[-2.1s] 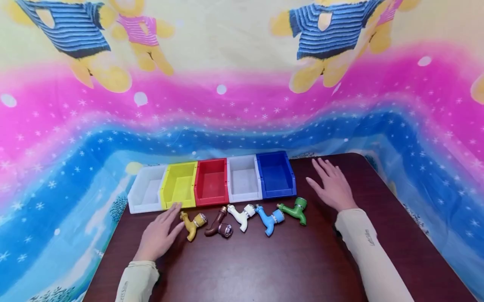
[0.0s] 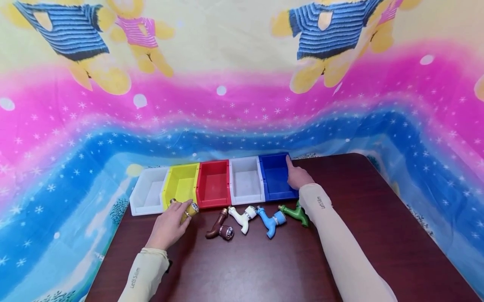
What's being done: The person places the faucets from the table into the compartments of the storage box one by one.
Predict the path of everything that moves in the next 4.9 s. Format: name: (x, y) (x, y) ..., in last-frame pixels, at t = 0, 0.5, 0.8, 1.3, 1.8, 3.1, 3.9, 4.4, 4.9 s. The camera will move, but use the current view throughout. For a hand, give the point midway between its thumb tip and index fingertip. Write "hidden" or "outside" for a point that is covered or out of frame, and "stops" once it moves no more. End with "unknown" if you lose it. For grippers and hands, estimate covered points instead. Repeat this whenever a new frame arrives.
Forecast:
yellow faucet: (188, 210) (180, 195) (172, 187) (162, 181) (156, 182) (151, 187) stops
left hand: (194, 211) (185, 196) (177, 186) (167, 180) (160, 181) (158, 188) stops

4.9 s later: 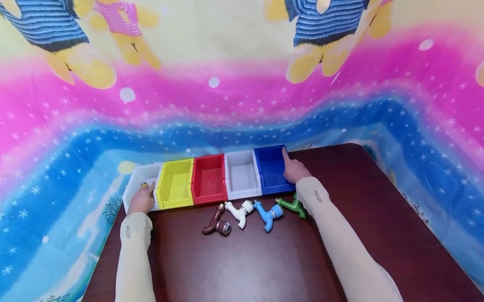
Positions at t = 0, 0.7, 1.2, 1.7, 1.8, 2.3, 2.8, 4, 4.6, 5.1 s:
brown faucet: (216, 223) (216, 223) (216, 223) (216, 223) (220, 225) (221, 224) (221, 211) (176, 176) (177, 180) (178, 182)
left hand: (155, 188) (154, 187) (151, 179) (222, 220) (227, 228) (231, 231) (230, 220) (186, 175) (185, 179) (187, 182)

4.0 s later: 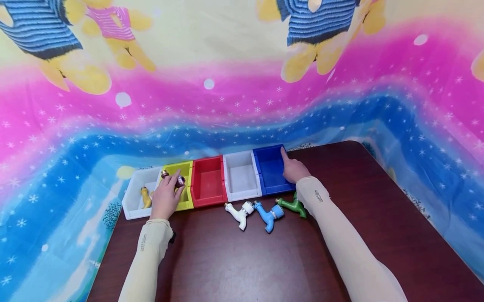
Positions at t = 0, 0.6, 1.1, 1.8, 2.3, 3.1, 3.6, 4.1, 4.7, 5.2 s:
brown faucet: (174, 179) (175, 183) (177, 185) (178, 186) (179, 188) (179, 189) (178, 190) (174, 187) (175, 193) (175, 193)
left hand: (184, 177) (184, 182) (186, 184) (186, 184) (187, 185) (188, 186) (188, 186) (188, 184) (188, 187) (192, 180)

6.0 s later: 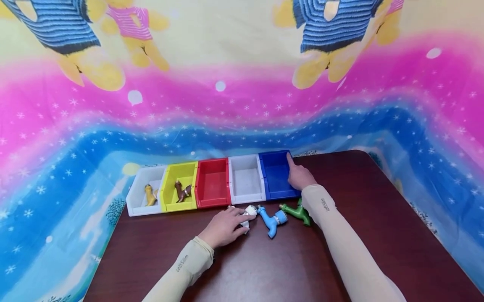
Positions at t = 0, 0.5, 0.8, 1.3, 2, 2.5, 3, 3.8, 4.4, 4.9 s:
white faucet: (245, 216) (245, 216) (245, 217) (242, 204) (223, 192) (216, 183) stops
left hand: (254, 224) (253, 225) (253, 228) (250, 219) (233, 203) (225, 192) stops

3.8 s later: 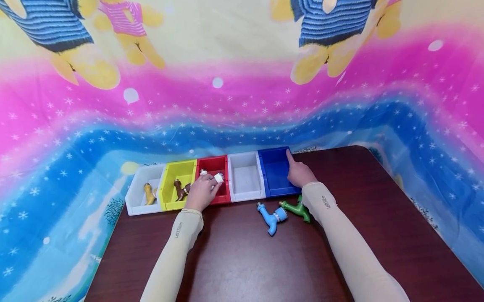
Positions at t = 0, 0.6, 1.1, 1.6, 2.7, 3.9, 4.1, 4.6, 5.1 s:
left hand: (222, 185) (222, 187) (223, 188) (224, 190) (225, 190) (203, 171) stops

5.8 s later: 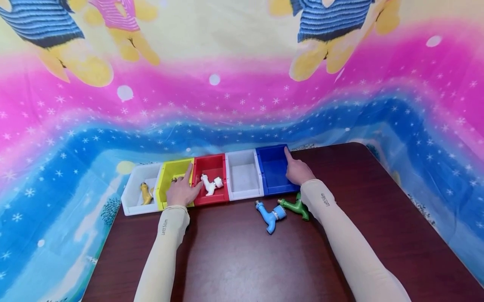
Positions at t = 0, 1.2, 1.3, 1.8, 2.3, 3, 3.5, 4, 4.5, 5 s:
light blue faucet: (271, 217) (271, 217) (271, 217) (271, 217) (268, 217) (267, 217) (266, 219) (251, 192) (241, 176) (240, 177)
right hand: (289, 157) (289, 158) (289, 157) (283, 159) (265, 212) (267, 222) (268, 223) (254, 198) (243, 181) (241, 181)

